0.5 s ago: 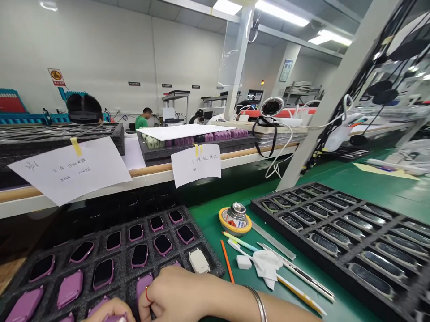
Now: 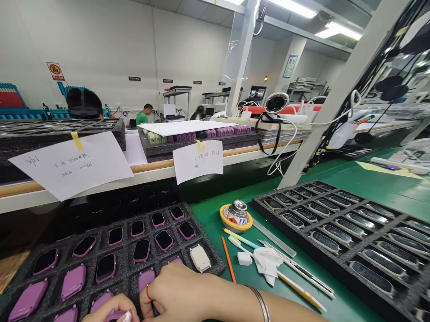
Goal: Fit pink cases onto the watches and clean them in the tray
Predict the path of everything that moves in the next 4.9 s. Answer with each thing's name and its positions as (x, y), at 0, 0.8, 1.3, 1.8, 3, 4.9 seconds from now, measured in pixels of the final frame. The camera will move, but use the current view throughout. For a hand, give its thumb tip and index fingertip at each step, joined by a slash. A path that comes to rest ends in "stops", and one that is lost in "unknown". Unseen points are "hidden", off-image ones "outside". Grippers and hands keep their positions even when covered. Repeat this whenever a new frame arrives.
pink-cased smartwatch: (146, 282) hidden hidden hidden hidden (146, 295)
pink-cased smartwatch: hidden (147, 285) (137, 292) (131, 302) (131, 300) hidden
clear protective film: hidden (147, 285) (138, 291) (140, 253) hidden hidden
right hand: outside (145, 311)/(149, 297) (137, 319)/(145, 315) (148, 297)/(153, 268) unknown

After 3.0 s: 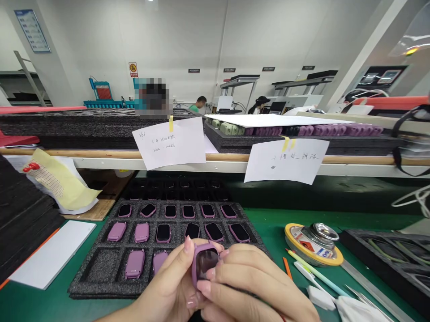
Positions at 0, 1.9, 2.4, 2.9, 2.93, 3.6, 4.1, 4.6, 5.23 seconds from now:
pink-cased smartwatch: (206, 265) hidden (104, 264) stops
pink-cased smartwatch: (163, 233) (163, 233) (163, 233) (163, 230) (163, 230) (192, 228) (192, 228) (180, 248) (193, 265)
pink-cased smartwatch: (193, 231) (193, 231) (193, 231) (193, 231) (193, 231) (193, 236) (193, 233) (188, 248) (204, 264)
pink-cased smartwatch: (214, 232) (209, 228) (233, 218) (234, 223) (234, 222) (232, 225) (235, 229) (210, 251) (215, 267)
pink-cased smartwatch: (239, 232) hidden hidden (239, 231) (239, 231) (237, 233) (240, 232) (224, 257) (228, 273)

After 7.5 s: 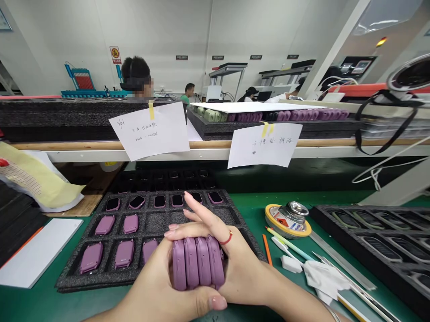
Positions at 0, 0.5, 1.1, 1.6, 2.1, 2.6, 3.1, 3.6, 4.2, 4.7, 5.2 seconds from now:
pink-cased smartwatch: (179, 264) (178, 259) (174, 261) (177, 278) (179, 258) (182, 254) (179, 260) (169, 260) (172, 282) (180, 258) (178, 260)
pink-cased smartwatch: (191, 262) (190, 258) (185, 257) (188, 269) (191, 257) (194, 253) (191, 258) (181, 261) (185, 277) (193, 259) (191, 260)
pink-cased smartwatch: (204, 261) (201, 257) (195, 254) (199, 262) (204, 257) (207, 259) (204, 263) (192, 263) (197, 270) (206, 260) (203, 261)
pink-cased smartwatch: (216, 261) (213, 258) (206, 253) (210, 257) (216, 260) (220, 260) (217, 265) (203, 269) (209, 267) (219, 262) (216, 263)
left hand: (227, 296)/(201, 240) (224, 288)/(202, 233) (215, 277)/(205, 235) (209, 280)/(209, 232) (223, 293)/(211, 234) (209, 264)/(213, 227) (213, 265)/(207, 224) (218, 287)/(200, 230) (210, 280)/(205, 240) (220, 312)/(181, 200) (225, 299)/(210, 241)
right hand: (181, 295)/(188, 194) (180, 284)/(186, 195) (204, 296)/(202, 191) (178, 311)/(182, 197) (181, 293)/(197, 191) (186, 277)/(199, 191) (185, 280)/(196, 195) (178, 296)/(181, 225) (209, 228)/(183, 197) (178, 291)/(203, 188) (178, 290)/(195, 195)

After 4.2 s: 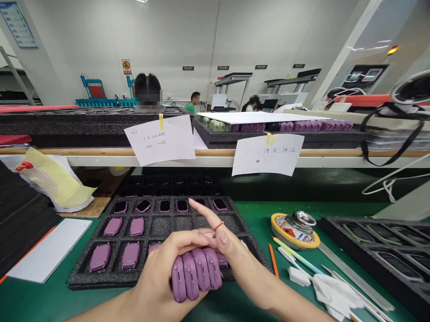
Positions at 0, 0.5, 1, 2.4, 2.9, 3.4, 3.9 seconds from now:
pink-cased smartwatch: (179, 279) (187, 257) (185, 260) (161, 245) (160, 245) (161, 244) (162, 241)
pink-cased smartwatch: (191, 276) (199, 259) (196, 260) (169, 245) (169, 244) (170, 243) (171, 241)
pink-cased smartwatch: (202, 270) (210, 261) (208, 262) (177, 247) (177, 246) stops
pink-cased smartwatch: (214, 267) (223, 263) (221, 264) (191, 252) (191, 255) (191, 249) (196, 248)
clear protective film: hidden hidden hidden (186, 211) (197, 203) (192, 248) hidden
left hand: (214, 281)/(210, 241) (224, 312)/(188, 203) (229, 299)/(215, 245) (178, 234)/(207, 243) (175, 234)/(201, 232) (178, 234)/(196, 228) (183, 234)/(187, 241)
right hand: (214, 229)/(189, 201) (184, 290)/(209, 193) (185, 287)/(202, 199) (193, 282)/(197, 223) (206, 262)/(210, 212) (200, 282)/(183, 275) (199, 260)/(193, 226)

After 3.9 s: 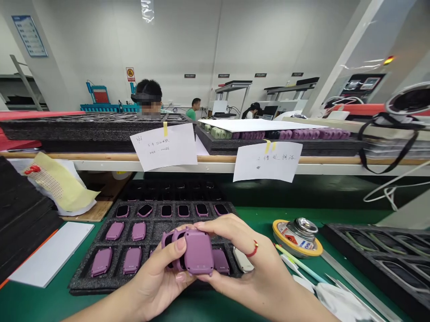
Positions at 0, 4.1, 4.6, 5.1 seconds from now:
pink-cased smartwatch: (166, 244) hidden hidden (174, 251)
pink-cased smartwatch: (183, 248) hidden hidden (193, 247)

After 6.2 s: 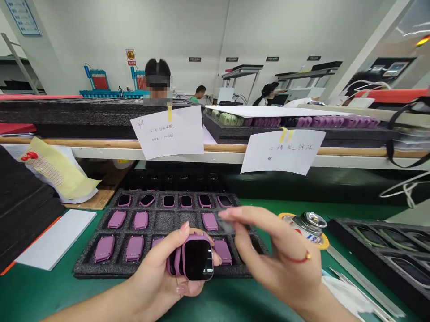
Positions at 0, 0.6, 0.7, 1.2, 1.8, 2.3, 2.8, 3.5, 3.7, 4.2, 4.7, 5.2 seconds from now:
pink-cased smartwatch: (171, 261) (169, 263) (169, 264) (173, 264) (174, 267) (174, 249) (178, 258) (174, 261) (175, 263) stops
pink-cased smartwatch: (179, 259) (178, 260) (178, 261) (181, 261) (181, 264) (180, 241) (197, 251) (196, 256) (196, 257) (197, 252) stops
pink-cased smartwatch: (198, 259) (193, 259) (195, 259) (197, 257) (201, 262) (231, 210) (232, 221) stops
clear protective film: (226, 224) (202, 259) (201, 258) (199, 255) hidden hidden hidden hidden hidden hidden hidden hidden
clear protective film: hidden hidden hidden hidden hidden hidden (198, 251) (226, 203) (215, 202) (183, 221) (179, 221) (178, 220)
left hand: (194, 220)/(210, 246) (190, 220)/(208, 245) (190, 220)/(208, 243) (191, 223)/(203, 247) (192, 225)/(211, 254) (186, 223)/(190, 228) (190, 217)/(205, 242) (188, 219)/(214, 245) (189, 220)/(214, 246) (190, 219)/(207, 240) (188, 216)/(206, 246) (188, 216)/(208, 245)
right hand: (240, 229)/(228, 220) (232, 266)/(209, 258) unknown

